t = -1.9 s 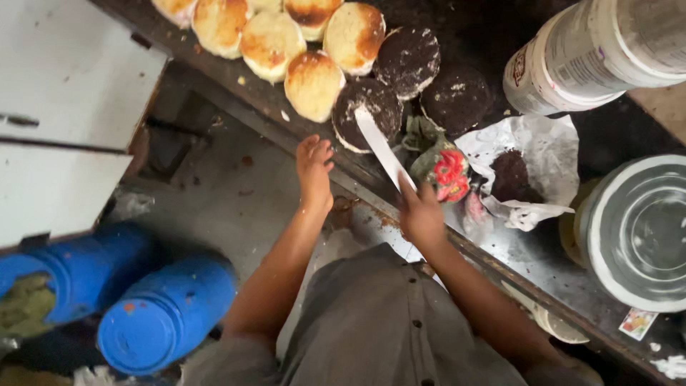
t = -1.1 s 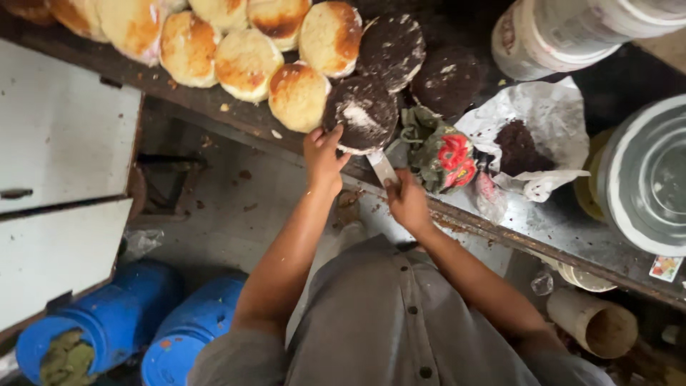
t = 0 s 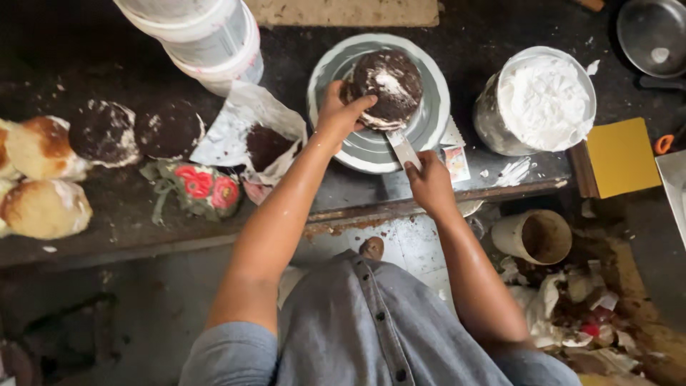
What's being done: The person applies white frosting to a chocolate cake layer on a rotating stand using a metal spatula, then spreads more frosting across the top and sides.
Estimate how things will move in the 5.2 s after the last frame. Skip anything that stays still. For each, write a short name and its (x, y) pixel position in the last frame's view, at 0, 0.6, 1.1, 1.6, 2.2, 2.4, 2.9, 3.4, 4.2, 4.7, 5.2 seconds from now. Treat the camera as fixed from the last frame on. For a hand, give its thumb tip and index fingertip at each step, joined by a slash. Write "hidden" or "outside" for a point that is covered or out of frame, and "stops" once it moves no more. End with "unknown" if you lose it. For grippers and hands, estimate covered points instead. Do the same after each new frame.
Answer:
metal icing spatula: (404, 151) (460, 144) (496, 131) (572, 114) (562, 160) (529, 143) (435, 86) (478, 67) (435, 82) (464, 79) (472, 77)
left hand: (372, 98)/(351, 85) (336, 62)/(322, 53) (358, 57)/(351, 43) (468, 140)/(475, 141) (465, 134)/(478, 139) (424, 144)/(434, 141) (360, 147)/(365, 143) (403, 137)/(405, 134) (364, 149)/(362, 142) (368, 145)/(366, 139) (380, 140)/(380, 134)
right hand: (406, 160)/(416, 154) (477, 179)/(481, 179) (494, 164)/(493, 155) (627, 138)/(604, 121) (570, 161)/(553, 151) (549, 160)/(532, 145) (482, 133)/(470, 106) (511, 133)/(506, 101) (469, 132)/(460, 104) (497, 126)/(486, 107) (501, 140)/(496, 109)

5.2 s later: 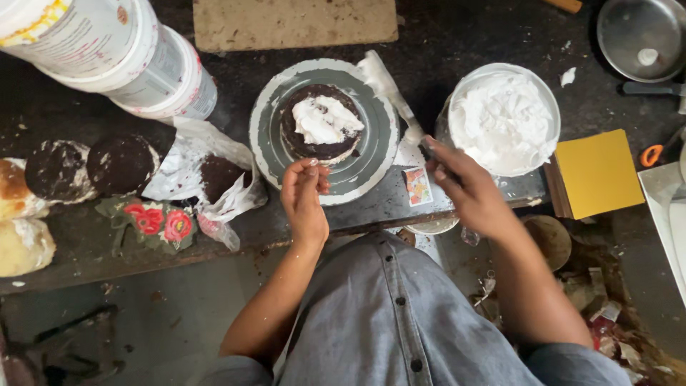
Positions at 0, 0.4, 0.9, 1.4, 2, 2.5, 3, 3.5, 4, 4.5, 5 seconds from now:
metal icing spatula: (402, 107) (363, 114) (366, 112) (379, 166) (512, 143) (495, 152) (433, 110) (369, 144) (378, 125) (359, 141) (380, 73)
left hand: (312, 171)/(314, 164) (297, 176)/(297, 170) (303, 172)/(294, 161) (301, 169)/(296, 156) (419, 179)/(421, 163) (361, 174)/(366, 162) (280, 158)/(275, 151) (259, 167)/(250, 161) (275, 180)/(253, 170) (279, 173)/(274, 166) (286, 173)/(251, 158)
right hand: (435, 177)/(428, 142) (412, 169)/(395, 138) (404, 172)/(398, 138) (397, 206)/(395, 182) (552, 182)/(535, 155) (497, 173)/(498, 157) (452, 171)/(447, 134) (401, 168)/(383, 145) (403, 159)/(391, 143) (403, 165)/(393, 148) (398, 122)/(393, 102)

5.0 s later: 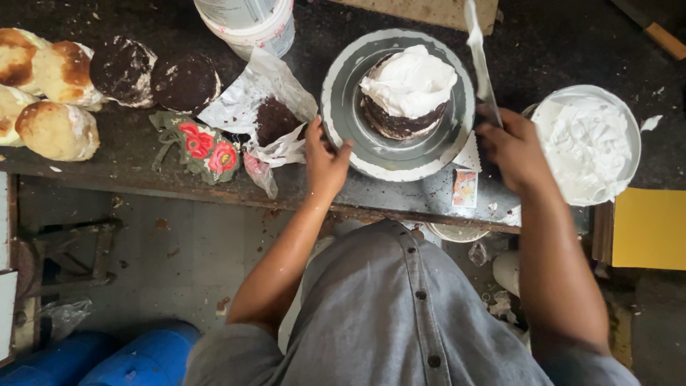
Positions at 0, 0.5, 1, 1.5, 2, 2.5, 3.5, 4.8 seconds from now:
metal icing spatula: (482, 70) (472, 58) (464, 86) (469, 92) (451, 123) (450, 124) (460, 110) (454, 112)
left hand: (351, 144)/(319, 118) (367, 149)/(333, 105) (348, 149)/(323, 128) (351, 154)/(338, 142) (346, 151)/(334, 141) (364, 170)/(351, 157) (334, 144)/(320, 137) (333, 72)/(331, 78)
right hand: (484, 125)/(484, 103) (453, 99)/(452, 88) (492, 147)/(495, 109) (483, 147)/(482, 122) (477, 161)/(476, 135) (475, 163)/(472, 137) (476, 161)/(474, 139) (480, 159)/(480, 133)

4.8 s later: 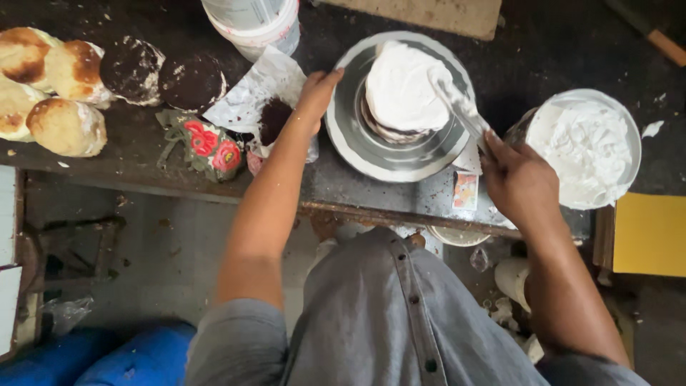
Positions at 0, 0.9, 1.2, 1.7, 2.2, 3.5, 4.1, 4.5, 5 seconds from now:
metal icing spatula: (461, 110) (443, 121) (447, 121) (452, 115) (440, 130) (625, 171) (584, 192) (604, 197) (386, 124)
left hand: (340, 70)/(338, 76) (335, 151)/(342, 150) (347, 156)/(353, 149) (360, 155)/(366, 158) (354, 157)/(356, 157) (359, 173)/(358, 160) (352, 173)/(352, 155) (342, 164)/(340, 150) (360, 164)/(365, 156)
right hand: (486, 158)/(487, 132) (479, 169)/(474, 146) (482, 169)/(477, 147) (470, 152)/(469, 129) (470, 166)/(468, 141) (662, 216)/(659, 197) (588, 188)/(579, 180) (617, 196)/(608, 180) (422, 120)/(421, 117)

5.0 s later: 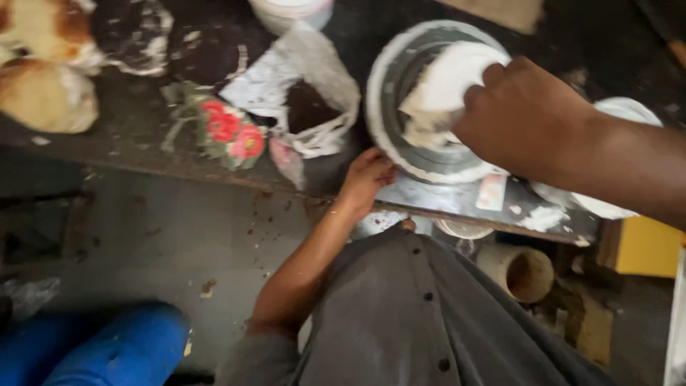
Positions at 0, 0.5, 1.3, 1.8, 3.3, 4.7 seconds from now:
metal icing spatula: (450, 129) (431, 129) (641, 125) (610, 219) (429, 107) (421, 123)
round grey cake turntable: (444, 103) (448, 107) (440, 109) (434, 113) (447, 104) (450, 113)
left hand: (387, 162)/(391, 154) (396, 161)/(399, 150) (379, 170)/(378, 158) (376, 163)/(376, 156) (402, 165)/(405, 149) (397, 162)/(402, 156)
right hand: (494, 130)/(492, 126) (488, 124)/(485, 120) outside/(668, 135) (622, 221)/(612, 216) (477, 117)/(470, 108) (477, 120)/(465, 110)

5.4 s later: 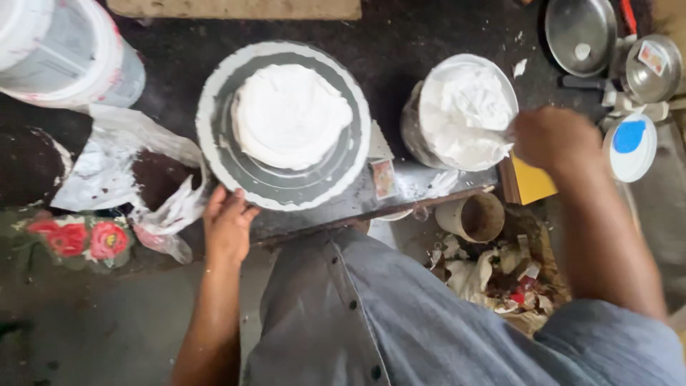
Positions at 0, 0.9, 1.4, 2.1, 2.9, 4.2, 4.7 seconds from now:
metal icing spatula: (491, 135) (393, 140) (318, 96) (203, 113) (212, 138) (212, 108) (214, 132)
left hand: (240, 193)/(239, 178) (250, 193)/(248, 180) (253, 189)/(258, 177) (274, 193)/(275, 174) (276, 201)/(278, 186) (263, 192)/(269, 181) (275, 194)/(276, 186)
right hand: (523, 140)/(519, 136) (425, 174)/(412, 152) (365, 100)/(356, 83) (256, 126)/(244, 122) (268, 130)/(256, 122) (273, 106)/(274, 94) (258, 132)/(253, 126)

